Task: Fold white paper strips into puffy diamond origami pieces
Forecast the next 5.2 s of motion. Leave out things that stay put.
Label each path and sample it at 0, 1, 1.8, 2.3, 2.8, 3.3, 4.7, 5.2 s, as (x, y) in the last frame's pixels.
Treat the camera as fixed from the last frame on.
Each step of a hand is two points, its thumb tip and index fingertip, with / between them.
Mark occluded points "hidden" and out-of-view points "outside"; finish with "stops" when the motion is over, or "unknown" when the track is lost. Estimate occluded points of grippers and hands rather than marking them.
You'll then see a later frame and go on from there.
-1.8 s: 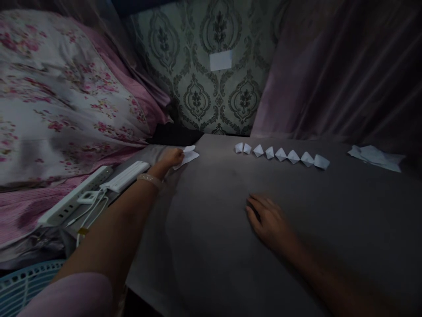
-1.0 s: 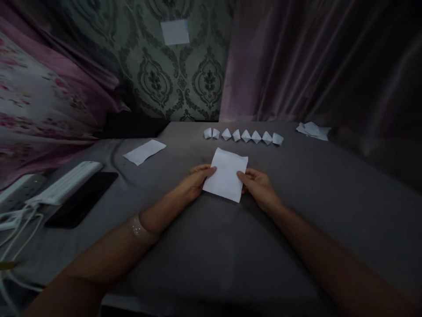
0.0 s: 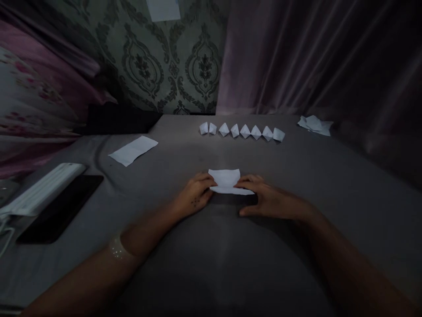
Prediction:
white paper sheet: (227, 181) (224, 180) (222, 180) (222, 180) (224, 180) (224, 182) (236, 169) (232, 173)
left hand: (212, 190)/(220, 189) (213, 182)/(216, 177) (213, 185)/(210, 173) (214, 177)/(208, 171) (215, 176)/(212, 169) unknown
right hand: (241, 213)/(232, 187) (235, 179)/(241, 182) (238, 181)/(228, 173) (236, 177)/(229, 166) (236, 177)/(229, 165) (236, 177)/(230, 164) (249, 160)/(241, 170) (238, 171)/(238, 167)

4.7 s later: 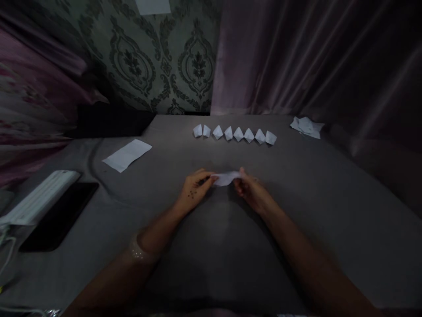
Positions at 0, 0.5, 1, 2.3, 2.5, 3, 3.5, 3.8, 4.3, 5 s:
left hand: (216, 178)/(219, 178) (208, 180)/(213, 169) (211, 188)/(219, 185) (215, 178)/(210, 185) (216, 177)/(210, 186) (215, 178)/(210, 185) (218, 181)/(219, 180) (213, 194)/(220, 190) (208, 188)/(213, 187) (212, 181)/(211, 178)
right hand: (238, 170)/(232, 178) (229, 178)/(230, 173) (225, 188)/(227, 175) (227, 177)/(231, 185) (227, 177)/(231, 185) (227, 178)/(231, 185) (230, 179)/(226, 177) (221, 193)/(215, 184) (227, 186)/(226, 188) (225, 182)/(227, 184)

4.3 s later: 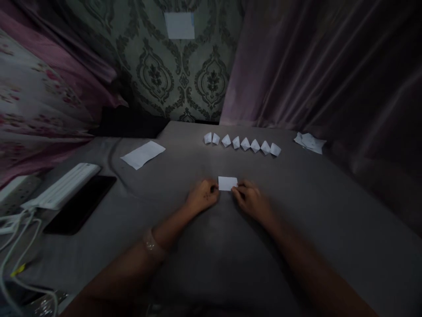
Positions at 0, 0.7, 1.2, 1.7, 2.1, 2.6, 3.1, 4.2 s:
white paper sheet: (228, 183) (227, 183) (228, 184) (227, 172) (222, 178) stops
left hand: (216, 191)/(220, 190) (220, 185)/(218, 182) (221, 187)/(221, 184) (219, 187)/(225, 177) (214, 191)/(219, 181) (217, 185)/(220, 185) (217, 181)/(216, 183) (216, 179)/(217, 179)
right hand: (234, 190)/(233, 193) (232, 187)/(233, 189) (232, 187)/(233, 188) (237, 182)/(232, 182) (231, 188)/(225, 187) (230, 183)/(226, 185) (231, 181)/(229, 185) (229, 181)/(230, 186)

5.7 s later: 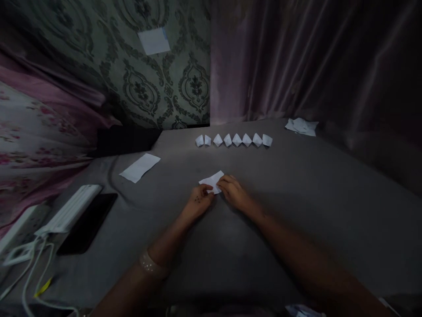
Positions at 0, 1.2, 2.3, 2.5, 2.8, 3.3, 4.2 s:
left hand: (212, 194)/(214, 190) (214, 185)/(213, 182) (212, 183)/(211, 180) (212, 183)/(211, 180) (205, 186)/(204, 180) (206, 181)/(208, 182) (211, 179)/(212, 180)
right hand: (222, 187)/(215, 188) (232, 194)/(215, 190) (218, 187)/(218, 191) (218, 188)/(214, 188) (218, 188)/(213, 189) (218, 188)/(213, 189) (215, 181)/(215, 176)

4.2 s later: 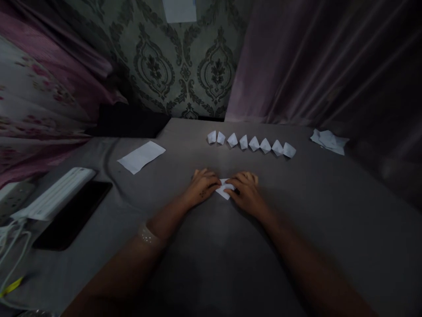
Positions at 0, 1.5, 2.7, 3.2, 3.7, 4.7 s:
white paper sheet: (224, 188) (225, 188) (234, 193) stops
left hand: (220, 186)/(221, 187) (219, 184)/(216, 178) (225, 199)/(222, 200) (222, 195)/(220, 197) (219, 194)/(216, 198) (224, 199)/(231, 195)
right hand: (225, 190)/(225, 183) (229, 184)/(227, 177) (243, 200)/(239, 202) (245, 196)/(242, 198) (244, 193)/(246, 200) (245, 195)/(240, 192)

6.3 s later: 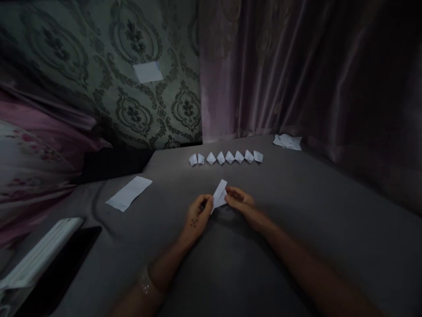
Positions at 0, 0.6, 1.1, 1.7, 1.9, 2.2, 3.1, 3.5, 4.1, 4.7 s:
white paper sheet: (220, 195) (229, 200) (225, 194) (217, 187) (216, 186) (217, 185) (217, 184) (217, 187) (210, 194) (210, 196)
left hand: (211, 197)/(214, 202) (226, 192)/(227, 192) (223, 189)/(225, 188) (216, 185)/(220, 182) (215, 185)/(220, 182) (216, 187)/(221, 182) (215, 189)/(220, 181) (216, 185)/(220, 184) (206, 178)/(209, 179) (207, 180)/(208, 180)
right hand: (225, 194)/(222, 189) (230, 196)/(228, 196) (233, 196)/(224, 192) (227, 196)/(214, 183) (225, 194)/(213, 184) (221, 187)/(216, 187) (221, 187)/(212, 187) (220, 186)/(214, 189) (208, 189)/(212, 183) (205, 182)/(209, 179)

